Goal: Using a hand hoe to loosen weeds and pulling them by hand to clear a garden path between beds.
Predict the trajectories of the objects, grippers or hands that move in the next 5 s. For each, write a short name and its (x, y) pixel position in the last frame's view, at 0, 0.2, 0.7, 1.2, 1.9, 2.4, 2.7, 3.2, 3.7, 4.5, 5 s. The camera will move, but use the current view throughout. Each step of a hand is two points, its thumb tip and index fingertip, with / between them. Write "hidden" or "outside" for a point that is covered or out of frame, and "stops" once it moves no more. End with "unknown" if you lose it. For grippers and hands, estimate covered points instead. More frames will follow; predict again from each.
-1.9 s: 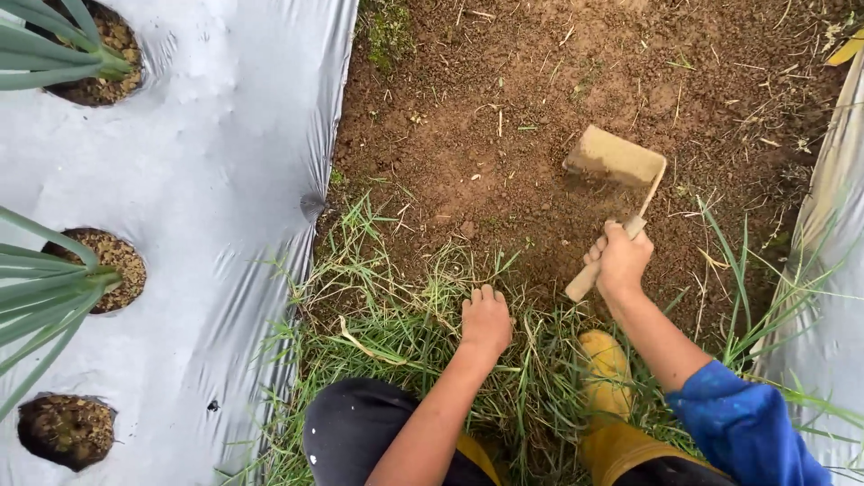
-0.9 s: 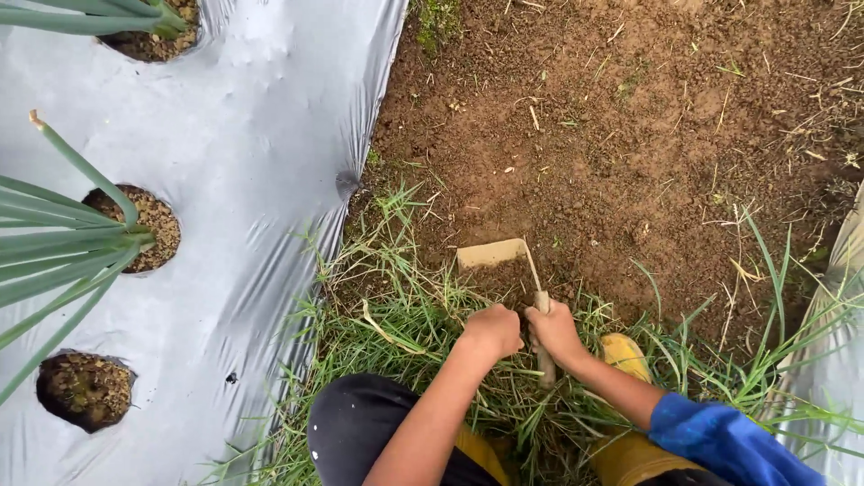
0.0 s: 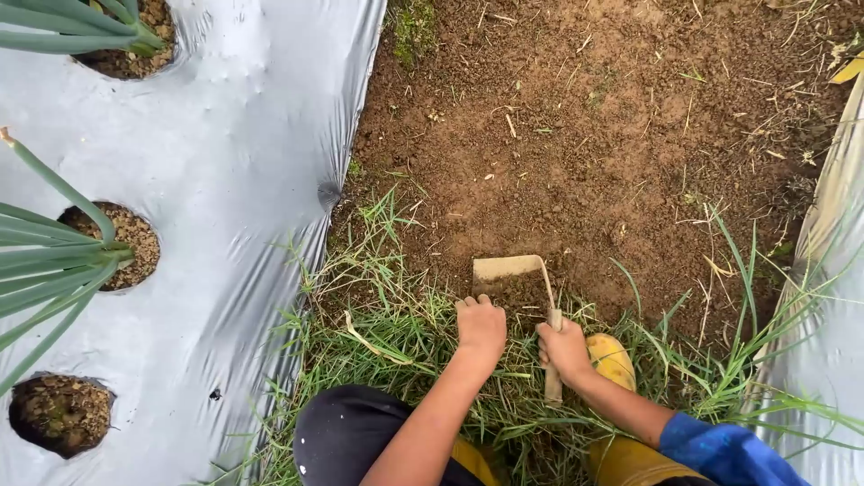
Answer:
hand hoe with wooden handle: (552, 302) (590, 258) (592, 321) (679, 250) (612, 305) (611, 317) (575, 363) (569, 306) (546, 272) (523, 262) (459, 307)
bunch of green grassy weeds: (493, 358) (506, 360) (522, 353) (521, 365) (521, 377) (529, 387) (518, 424) (512, 462) (498, 406) (392, 380) (395, 377)
left hand: (491, 333)/(492, 321) (504, 336)/(504, 331) (554, 320)/(527, 261) (541, 351)/(540, 320) (511, 379)/(517, 360) (544, 363)/(541, 349) (510, 424)/(511, 425) outside/(526, 447) (437, 342)/(401, 305) (415, 383)/(399, 385) (421, 382)/(398, 377)
right hand: (539, 327)/(542, 334) (568, 285)/(571, 291) (578, 347)/(580, 354) (645, 266)/(650, 274) (599, 328)/(596, 334) (590, 338)/(587, 341) (562, 390)/(565, 395) (553, 330)/(558, 342) (531, 296)/(532, 306) (505, 284)/(510, 289) (451, 332)/(458, 340)

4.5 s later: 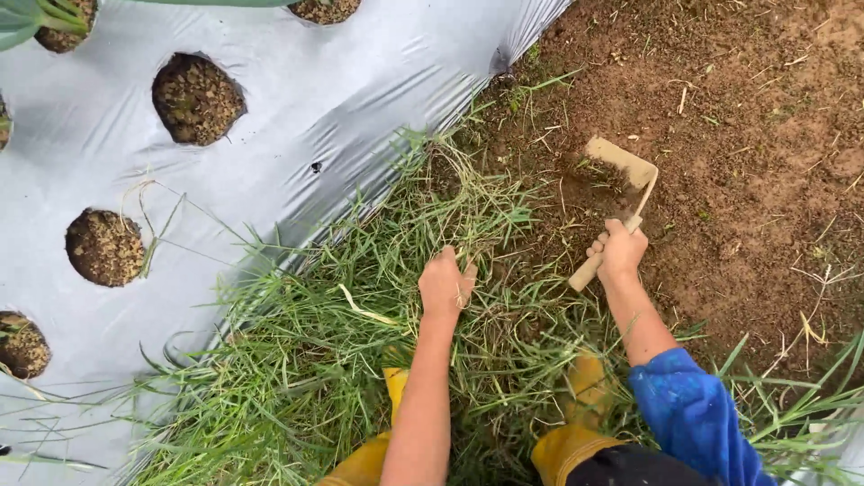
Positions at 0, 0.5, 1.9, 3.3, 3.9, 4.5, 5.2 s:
hand hoe with wooden handle: (640, 207) (558, 217) (525, 228) (580, 230) (617, 274) (610, 284) (678, 244)
bunch of green grassy weeds: (459, 250) (457, 254) (454, 257) (469, 250) (511, 276) (522, 302) (528, 307)
left hand: (473, 269)/(455, 265) (474, 274)/(457, 258) (468, 278)/(447, 270) (484, 286)/(488, 275) (538, 233)/(519, 204) (560, 252)/(550, 233) (569, 293)/(571, 275)
right hand: (608, 222)/(610, 228) (534, 239)/(539, 246) (502, 252)/(500, 261) (554, 253)/(559, 260) (586, 294)/(591, 301) (582, 300)/(589, 306) (666, 238)/(654, 253)

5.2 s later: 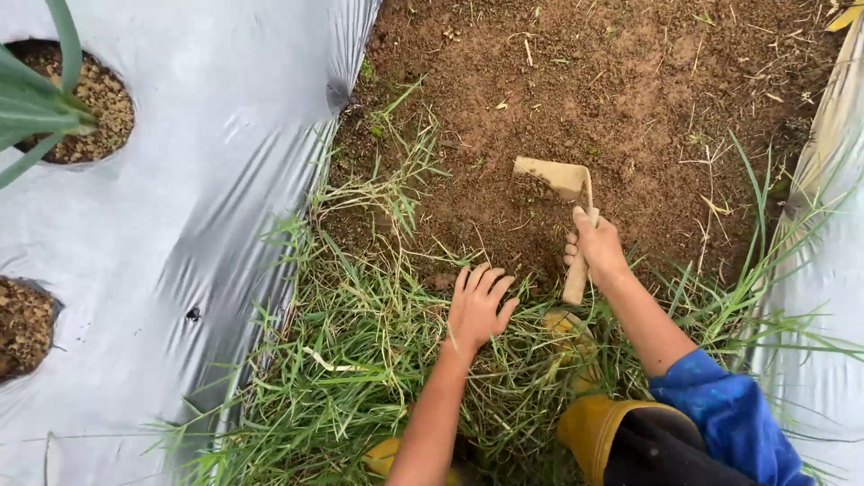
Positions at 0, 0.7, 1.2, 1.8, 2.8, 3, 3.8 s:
hand hoe with wooden handle: (590, 208) (647, 354) (653, 389) (776, 485) (620, 368) (623, 343) (606, 309)
bunch of green grassy weeds: (489, 331) (523, 355) (572, 398) (535, 431) (523, 484) (518, 465) (535, 467)
left hand: (519, 296)/(512, 277) (524, 313)/(516, 287) (604, 334)/(587, 296) (536, 442)/(542, 405) outside/(538, 433) outside/(534, 418) (537, 422)/(528, 407)
right hand: (577, 207)/(574, 224) (628, 360)/(618, 375) (634, 399)/(621, 413) (742, 484)/outside (606, 376)/(598, 389) (609, 349)/(601, 365) (584, 332)/(595, 342)

